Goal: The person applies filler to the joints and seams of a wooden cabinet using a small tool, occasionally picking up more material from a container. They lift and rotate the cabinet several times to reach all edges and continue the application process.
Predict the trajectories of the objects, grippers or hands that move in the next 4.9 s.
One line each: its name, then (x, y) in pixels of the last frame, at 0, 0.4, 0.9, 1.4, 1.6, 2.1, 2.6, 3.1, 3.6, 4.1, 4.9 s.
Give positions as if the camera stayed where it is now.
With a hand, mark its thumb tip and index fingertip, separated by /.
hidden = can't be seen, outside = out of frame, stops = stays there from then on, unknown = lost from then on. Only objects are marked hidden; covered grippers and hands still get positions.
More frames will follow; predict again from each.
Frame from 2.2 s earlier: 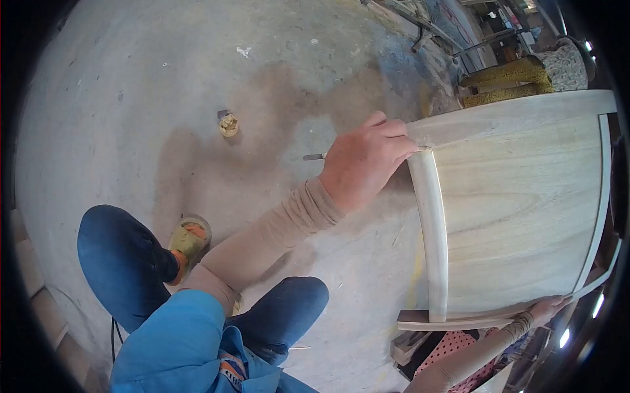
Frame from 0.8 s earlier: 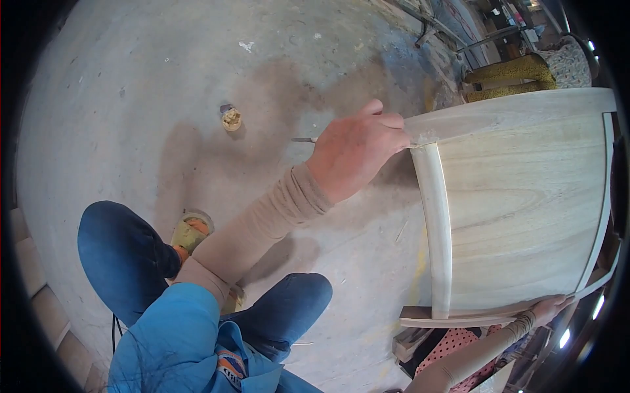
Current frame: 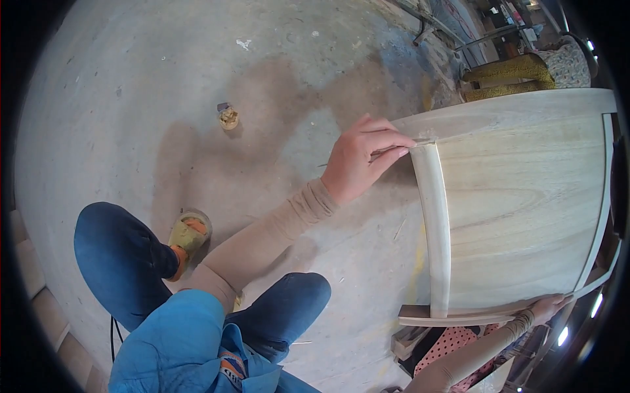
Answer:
light wooden cabinet: (520, 208) (520, 208) (520, 208) (520, 208) (520, 207) (513, 210) (483, 222) (486, 216) (518, 225) (519, 235) (531, 251)
narrow metal putty knife: (379, 152) (373, 155) (379, 149) (370, 157) (373, 169) (372, 166) (384, 155) (419, 210) (474, 164) (571, 165) (591, 221)
left hand: (400, 151)/(408, 143) (403, 159)/(412, 153) (410, 153)/(419, 147) (390, 158)/(399, 152) (391, 167)/(401, 160) (388, 163)/(398, 156) (384, 160)/(391, 151) (417, 211)/(425, 206) (476, 161)/(469, 162) (573, 169)/(569, 165) (588, 225)/(592, 219)

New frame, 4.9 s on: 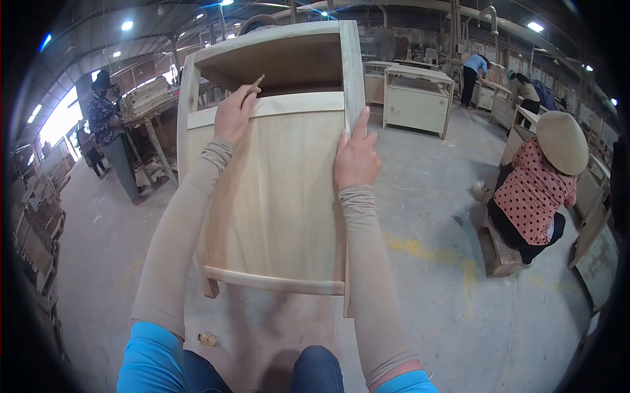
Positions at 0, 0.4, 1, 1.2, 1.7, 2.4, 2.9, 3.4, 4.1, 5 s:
light wooden cabinet: (276, 167) (261, 170) (253, 160) (252, 158) (240, 165) (266, 183) (270, 196) (270, 206) (257, 215) (221, 235)
narrow metal putty knife: (250, 90) (209, 113) (173, 137) (175, 135) (172, 139) (165, 176) (161, 186) (160, 194) (161, 215) hidden
left hand: (251, 94)/(252, 87) (183, 123)/(175, 111) (187, 138)/(181, 130) (187, 136)/(183, 130) (183, 139)/(180, 135) (178, 172)/(175, 164) (176, 186)/(174, 177) (175, 193)/(171, 183) (176, 211)/(171, 200) (168, 240)/(159, 224)
right hand: (344, 136)/(370, 110) (340, 136)/(364, 110) (334, 132)/(355, 107) (334, 131)/(354, 106) (334, 95)/(356, 72) (355, 81)/(384, 42) (361, 94)/(397, 53) (362, 100)/(399, 57) (365, 115)/(399, 67) (368, 152)/(411, 109)

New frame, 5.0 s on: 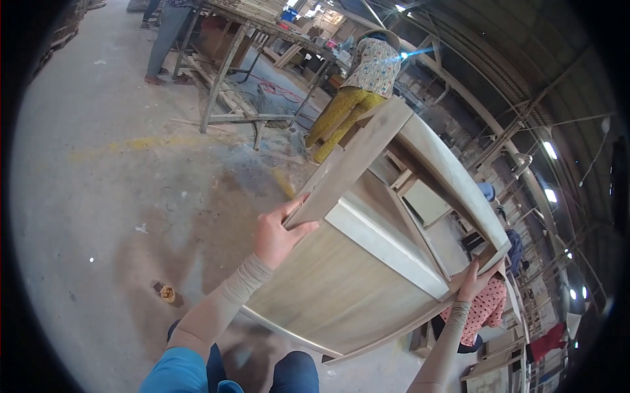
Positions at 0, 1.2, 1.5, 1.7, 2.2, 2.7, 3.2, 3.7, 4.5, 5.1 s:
light wooden cabinet: (369, 251) (377, 241) (384, 227) (388, 220) (401, 190) (430, 151) (435, 120) (434, 130) (438, 125) (441, 122)
narrow metal putty knife: hidden hidden hidden hidden hidden hidden hidden (406, 63) (416, 72) (419, 70)
left hand: (315, 224)/(303, 193) (337, 200)/(325, 172) (349, 181)/(336, 154) (354, 174)/(343, 148) (403, 108)/(393, 78) (407, 94)/(400, 73) (408, 89)/(401, 70) (412, 67)/(406, 61) (418, 75)/(420, 66) (420, 72)/(424, 65)
right hand: (477, 260)/(501, 255) (483, 238)/(508, 233) (484, 222)/(508, 217) (485, 217)/(507, 212) (484, 195)/(500, 191) (447, 118)/(454, 101) (430, 100)/(429, 83) stops

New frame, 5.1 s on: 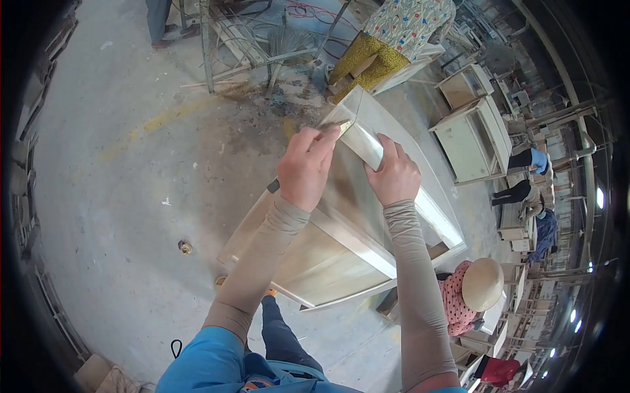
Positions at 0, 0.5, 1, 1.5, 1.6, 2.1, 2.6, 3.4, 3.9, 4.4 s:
light wooden cabinet: (346, 224) (344, 222) (332, 227) (316, 220) (325, 211) (335, 212) (339, 210) (336, 211) (332, 216) (346, 219)
narrow metal putty knife: (320, 147) (320, 142) (314, 150) (193, 253) (184, 261) (177, 258) (182, 255) (181, 259) (178, 265) (181, 257)
left hand: (328, 147)/(339, 130) (328, 147)/(340, 132) (323, 159)/(332, 147) (195, 253)/(196, 250) (186, 261)/(186, 258) (180, 254)/(181, 254) (183, 249)/(183, 250) (183, 259)/(181, 259) (179, 259)/(178, 259) (181, 250)/(182, 251)
right hand: (370, 163)/(381, 138) (368, 164)/(379, 136) (370, 165)/(378, 136) (384, 155)/(405, 135) (403, 153)/(423, 133) (408, 142)/(431, 121) (387, 138)/(408, 117) (397, 145)/(421, 124) (413, 156)/(439, 136) (403, 149)/(428, 128)

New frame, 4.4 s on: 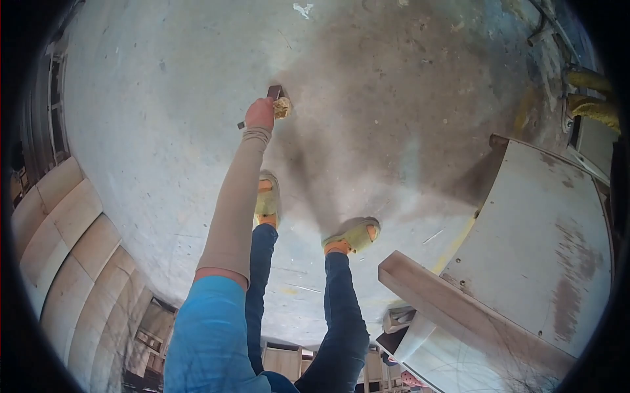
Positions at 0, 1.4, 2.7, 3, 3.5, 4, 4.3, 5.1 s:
left hand: (269, 105)/(268, 107) (267, 124)/(268, 121) unknown

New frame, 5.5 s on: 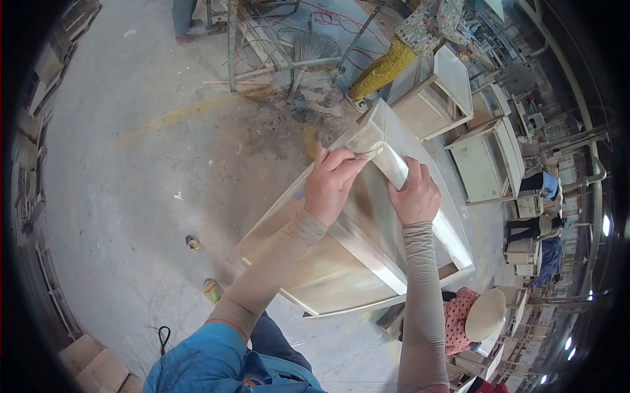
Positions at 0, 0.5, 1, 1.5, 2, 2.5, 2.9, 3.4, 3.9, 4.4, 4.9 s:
narrow metal putty knife: (345, 167) (350, 154) (355, 161) (352, 154) (350, 157) (350, 149) (349, 154) (347, 164) (339, 171) (344, 175) (347, 170)
left hand: (356, 170)/(365, 160) (356, 160)/(364, 151) (356, 169)/(366, 161) (357, 156)/(365, 148) (350, 163)/(358, 155) (347, 155)/(356, 146) (351, 159)/(360, 153) (345, 172)/(351, 161) (354, 171)/(358, 160) stops

